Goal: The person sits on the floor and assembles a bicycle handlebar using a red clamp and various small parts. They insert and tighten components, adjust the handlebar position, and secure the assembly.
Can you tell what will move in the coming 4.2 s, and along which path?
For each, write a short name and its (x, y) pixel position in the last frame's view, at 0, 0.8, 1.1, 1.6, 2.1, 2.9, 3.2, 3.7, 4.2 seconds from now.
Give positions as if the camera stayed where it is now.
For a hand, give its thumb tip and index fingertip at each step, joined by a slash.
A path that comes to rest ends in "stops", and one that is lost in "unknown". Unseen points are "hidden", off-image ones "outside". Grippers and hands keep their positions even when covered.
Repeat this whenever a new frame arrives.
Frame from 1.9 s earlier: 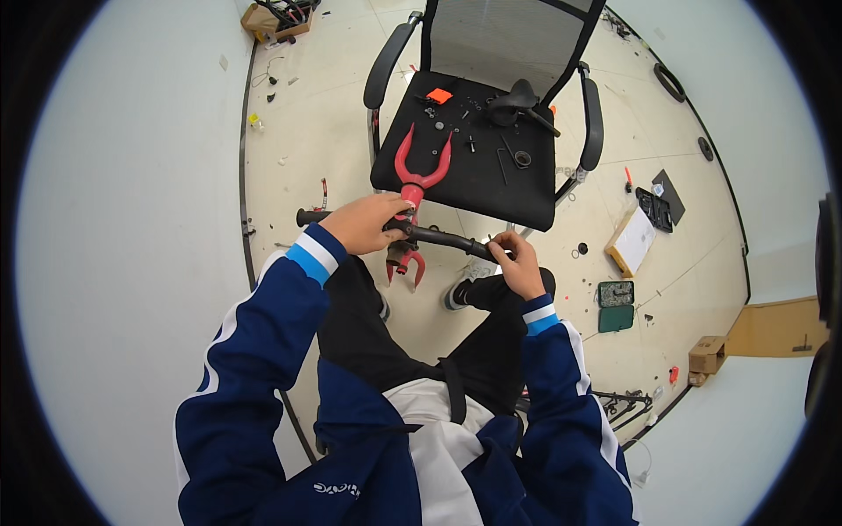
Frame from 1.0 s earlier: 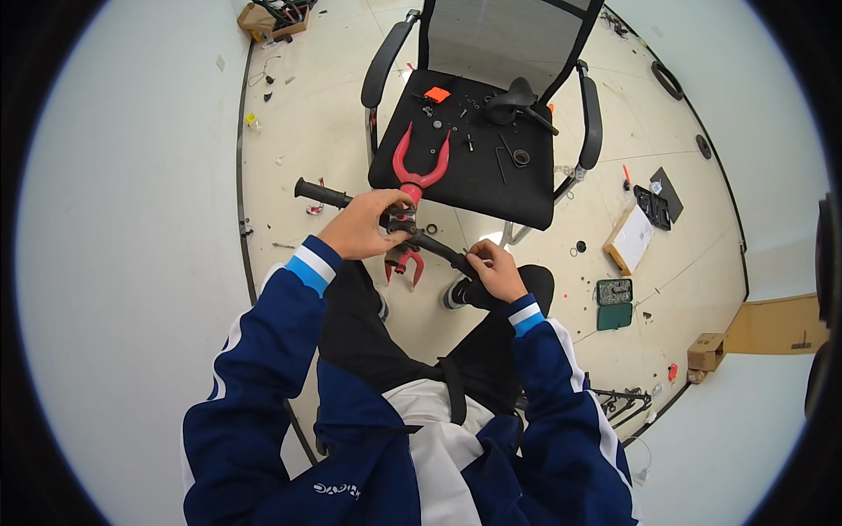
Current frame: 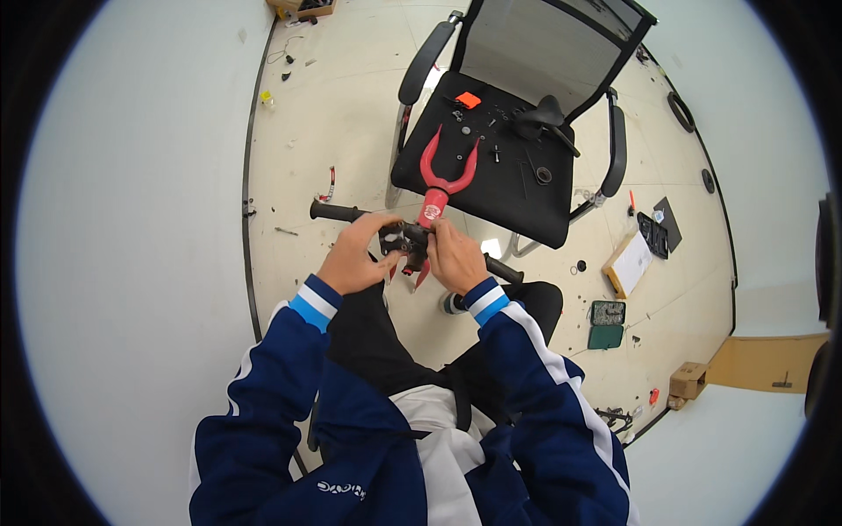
metal stem clamp plate: (393, 239) (406, 228) (409, 226) (425, 237) (432, 241) (429, 226) (428, 222) (429, 231) (426, 231)
left hand: (398, 254)/(398, 220) (413, 242)/(415, 208) (416, 241)/(420, 207) (425, 254)/(434, 216) (432, 258)/(436, 233) (439, 243)/(442, 207) (430, 237)/(437, 207) (427, 244)/(440, 216) (425, 247)/(439, 218)
right hand: (431, 238)/(435, 231) (440, 237)/(443, 227) (447, 231)/(449, 224) (440, 259)/(437, 244) (440, 265)/(435, 251) (456, 240)/(452, 217) (449, 229)/(448, 218) (453, 239)/(451, 232) (443, 246)/(438, 238)

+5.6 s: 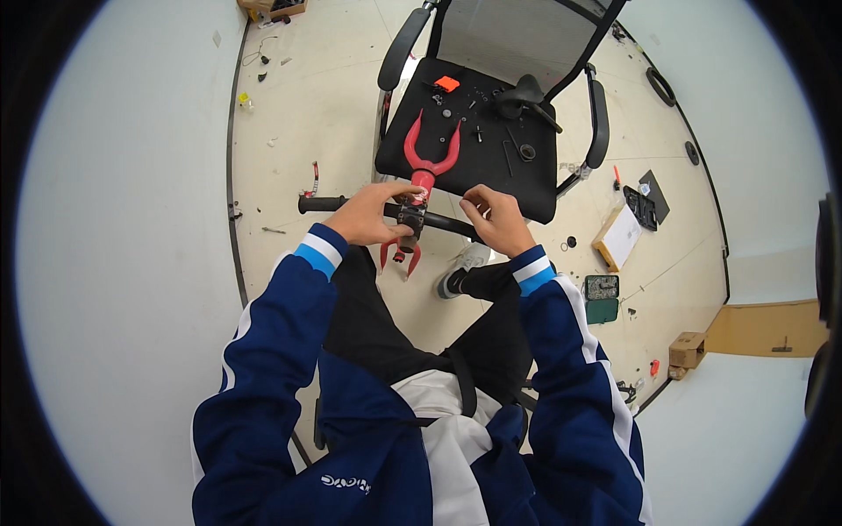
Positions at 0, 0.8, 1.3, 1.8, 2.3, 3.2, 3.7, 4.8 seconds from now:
black hex key: (508, 158) (508, 158) (508, 158) (508, 157) (478, 176) (441, 184) stops
left hand: (409, 232)/(422, 192) (382, 233)/(389, 199) (391, 208)/(382, 206) (383, 218)/(376, 215) (383, 223)/(382, 205) (386, 220)/(388, 203) stops
right hand: (464, 204)/(468, 203) (455, 235)/(463, 218) (466, 234)/(463, 228) (506, 172)/(515, 173) (460, 193)/(459, 192) (435, 197)/(435, 193) (430, 197)/(435, 192) (438, 198)/(430, 194)

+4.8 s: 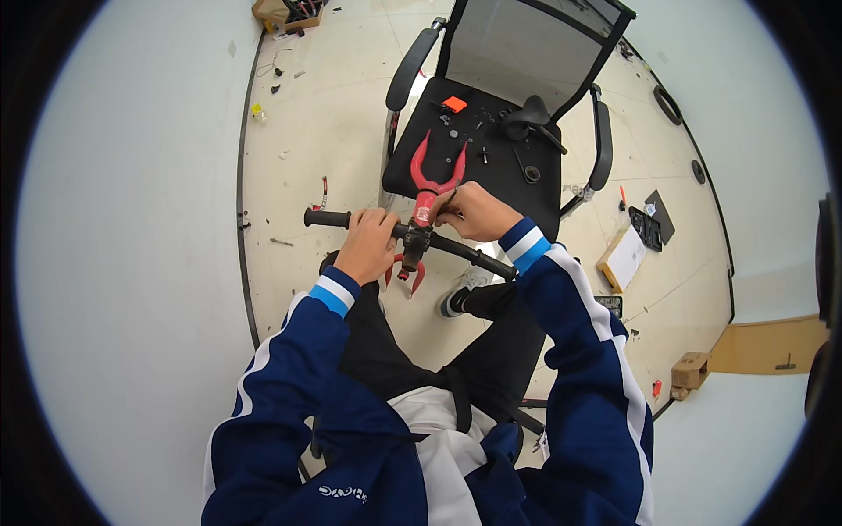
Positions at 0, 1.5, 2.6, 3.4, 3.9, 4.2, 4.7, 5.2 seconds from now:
black hex key: (443, 203) (419, 199) (421, 191) (415, 198) (414, 198) (409, 199) (418, 195) (421, 193)
left hand: (390, 239)/(396, 224) (392, 242)/(401, 225) (408, 225)/(410, 215) (414, 222)/(414, 215) stops
right hand: (441, 219)/(433, 215) (418, 213)/(416, 207) (410, 216)/(425, 213) (409, 210)/(419, 203) (419, 209)/(418, 200) (414, 207)/(411, 195) (420, 204)/(420, 197) (421, 203)/(416, 196)

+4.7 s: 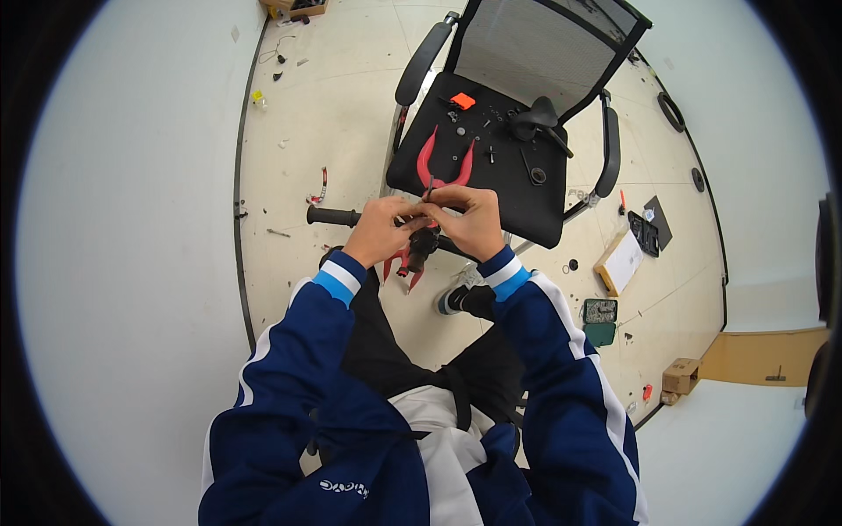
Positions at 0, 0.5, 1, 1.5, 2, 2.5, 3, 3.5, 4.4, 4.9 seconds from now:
red bicycle frame with fork: (435, 188) (432, 210) (431, 212) (433, 193) (435, 195) (432, 212) (434, 213) (435, 198) (433, 214) (434, 204)

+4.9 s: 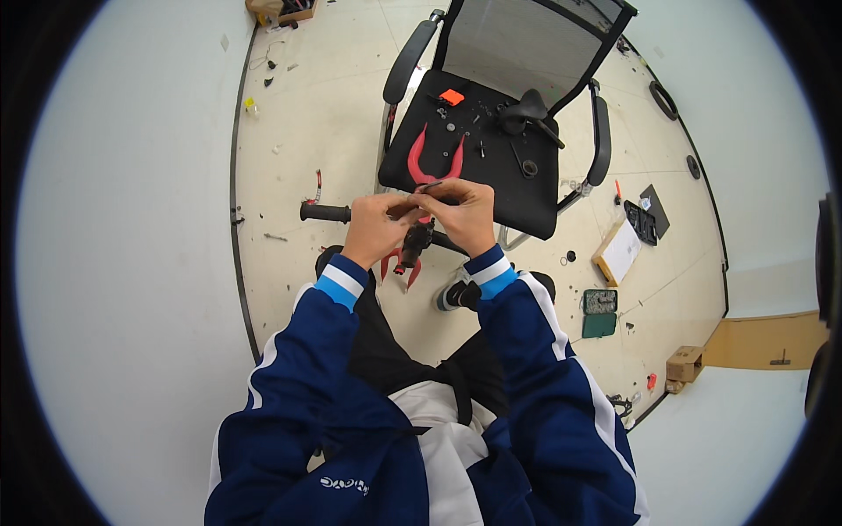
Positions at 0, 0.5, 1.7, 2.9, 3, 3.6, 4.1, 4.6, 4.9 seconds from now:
black hex key: (426, 188) (426, 191) (440, 180) (445, 193) (449, 192) (450, 199) (446, 191) (447, 196) (460, 195)
left hand: (416, 210)/(417, 201) (416, 213)/(420, 204) (437, 206)/(440, 196) (435, 215)/(434, 204) (436, 215)/(435, 204) (433, 223)/(435, 212) stops
right hand: (420, 197)/(420, 190) (423, 197)/(420, 189) (448, 188)/(443, 179) (443, 201)/(441, 191) (444, 200)/(438, 190) (452, 203)/(448, 195) (447, 198)/(445, 189) (444, 202)/(443, 195) (447, 204)/(444, 197)

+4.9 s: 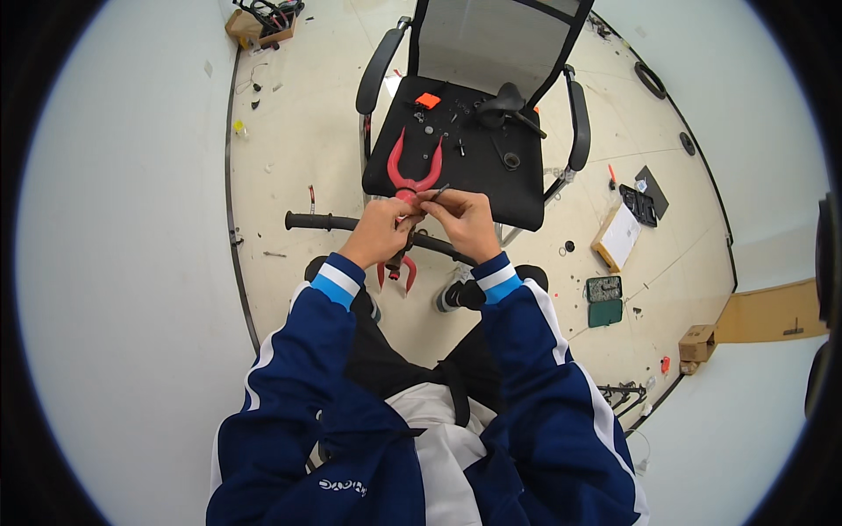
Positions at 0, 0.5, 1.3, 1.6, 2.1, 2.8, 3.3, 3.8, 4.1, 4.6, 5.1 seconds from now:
black hex key: (437, 193) (422, 204) (422, 200) (420, 201) (422, 199) (438, 192) (433, 196) (429, 201) (417, 198) (411, 207) (407, 208)
left hand: (418, 219)/(421, 212) (415, 222)/(418, 215) (417, 217)/(417, 209) (418, 218)/(421, 214) (417, 217)/(423, 211) (422, 219)/(423, 211) (419, 219)/(422, 215) (421, 219)/(422, 209) (412, 214)/(418, 200) (400, 226)/(402, 213) (400, 230)/(401, 219)
right hand: (424, 203)/(422, 197) (423, 205)/(420, 198) (420, 205)/(424, 194) (425, 206)/(420, 197) (422, 207)/(419, 195) (428, 202)/(429, 195) (427, 204)/(426, 198) (427, 201)/(427, 194) (417, 196)/(414, 188) (405, 204)/(402, 199) (405, 214)/(405, 203)

